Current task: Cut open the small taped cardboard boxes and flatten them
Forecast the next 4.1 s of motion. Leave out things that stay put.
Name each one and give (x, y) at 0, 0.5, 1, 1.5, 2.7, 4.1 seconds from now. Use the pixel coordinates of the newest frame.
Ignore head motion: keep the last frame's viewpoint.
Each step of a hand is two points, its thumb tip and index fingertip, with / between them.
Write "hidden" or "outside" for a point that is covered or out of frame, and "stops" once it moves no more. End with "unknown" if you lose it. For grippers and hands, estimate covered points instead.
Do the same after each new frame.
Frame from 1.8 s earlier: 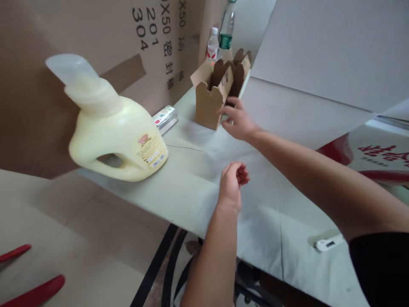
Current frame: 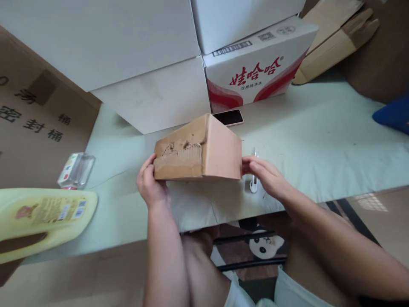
small taped cardboard box: (199, 151) (216, 161) (213, 174) (210, 157) (212, 157) (195, 171)
white utility knife: (254, 175) (254, 175) (253, 169) (293, 155) (286, 175) (261, 143)
left hand: (152, 165)/(156, 156) (206, 175)/(203, 179) (183, 165)/(189, 157) (187, 162)/(187, 150) (188, 162)/(184, 150) (161, 165)/(172, 162)
right hand: (248, 162)/(234, 160) (245, 178)/(236, 166) (247, 172)/(248, 168) (294, 161)/(283, 150) (261, 185)/(252, 185) (252, 180)/(245, 164)

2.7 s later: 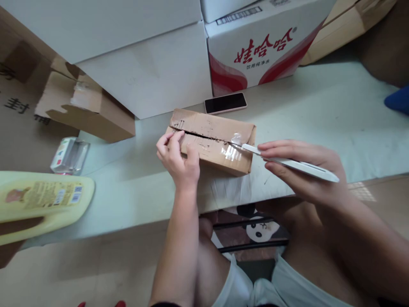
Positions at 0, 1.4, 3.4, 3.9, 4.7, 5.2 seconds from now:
small taped cardboard box: (213, 142) (193, 157) (203, 143) (301, 121) (328, 41) (328, 41)
white utility knife: (288, 162) (261, 132) (261, 132) (261, 132) (261, 132) hidden
left hand: (188, 146)/(184, 133) (159, 148)/(170, 146) (150, 150)/(161, 143) (147, 150)/(156, 147) (131, 156)/(137, 157) (122, 163)/(124, 166)
right hand: (267, 167)/(258, 165) (253, 166)/(246, 150) (276, 129)/(276, 132) (348, 149)/(344, 151) (248, 81)/(255, 79) (99, 131)/(98, 132)

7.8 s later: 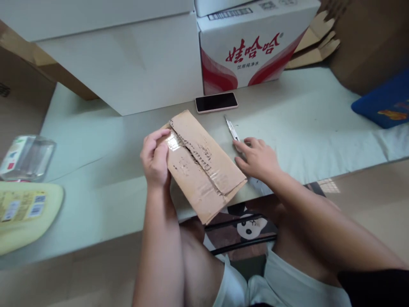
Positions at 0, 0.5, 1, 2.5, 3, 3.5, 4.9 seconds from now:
small taped cardboard box: (203, 166) (203, 136) (203, 136) (192, 137) (192, 158) (203, 148) (179, 151)
white utility knife: (234, 136) (256, 141) (276, 151) hidden (240, 145) stops
left hand: (164, 141)/(169, 134) (169, 141)/(160, 130) (169, 140)/(161, 128) (145, 142)/(142, 134) unknown
right hand: (237, 154)/(234, 141) (258, 144)/(257, 144) (279, 157)/(276, 156) unknown

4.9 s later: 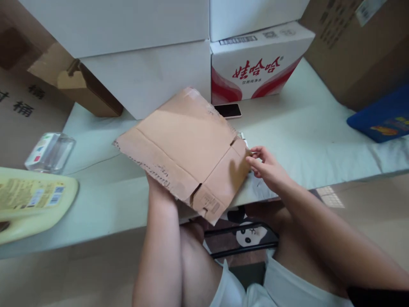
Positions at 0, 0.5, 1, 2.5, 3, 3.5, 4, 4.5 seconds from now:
small taped cardboard box: (187, 153) (275, 137) (311, 70) stops
small taped cardboard box: (84, 87) (84, 87) (84, 87) (209, 173) (220, 192) (222, 178) (220, 163) (215, 159)
left hand: (149, 151)/(165, 147) (160, 143)/(169, 141) (136, 143)/(151, 145) (38, 201)/(44, 186) (139, 148)/(161, 136) (187, 165)/(182, 141) (183, 152)/(176, 147) (184, 161)/(171, 161)
right hand: (246, 157)/(251, 153) (313, 168)/(316, 181) (308, 97)/(305, 107) (219, 146)/(218, 129) (249, 153)/(249, 149) (258, 150)/(255, 146) (275, 163)/(253, 158) (262, 150)/(254, 137)

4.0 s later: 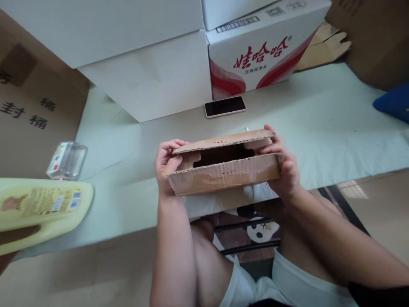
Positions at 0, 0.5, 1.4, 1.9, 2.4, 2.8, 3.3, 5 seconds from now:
small taped cardboard box: (224, 164) (220, 159) (232, 143) (204, 173) (205, 146) (209, 147) (209, 147) (212, 163)
white utility knife: (256, 147) (256, 147) (256, 147) (256, 147) (268, 154) (342, 133) (280, 176) (246, 149)
left hand: (183, 156)/(177, 152) (185, 165)/(173, 165) (206, 158)/(207, 174) (180, 155)/(182, 146) (178, 148)/(176, 138) (182, 147)/(180, 136) (183, 148)/(182, 137) unknown
right hand: (283, 164)/(259, 157) (269, 148)/(260, 134) (263, 159)/(253, 150) (245, 168)/(236, 157) (268, 165)/(266, 159) (332, 147)/(315, 137) (275, 178)/(263, 171) (241, 193)/(232, 167)

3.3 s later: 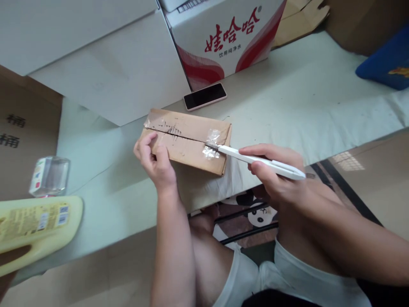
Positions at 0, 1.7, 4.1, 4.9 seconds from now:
small taped cardboard box: (189, 142) (193, 157) (224, 136) (273, 27)
white utility knife: (259, 161) (230, 138) stops
right hand: (249, 164)/(238, 158) (225, 183)/(215, 159) (300, 169)/(286, 156) (316, 37)/(326, 37)

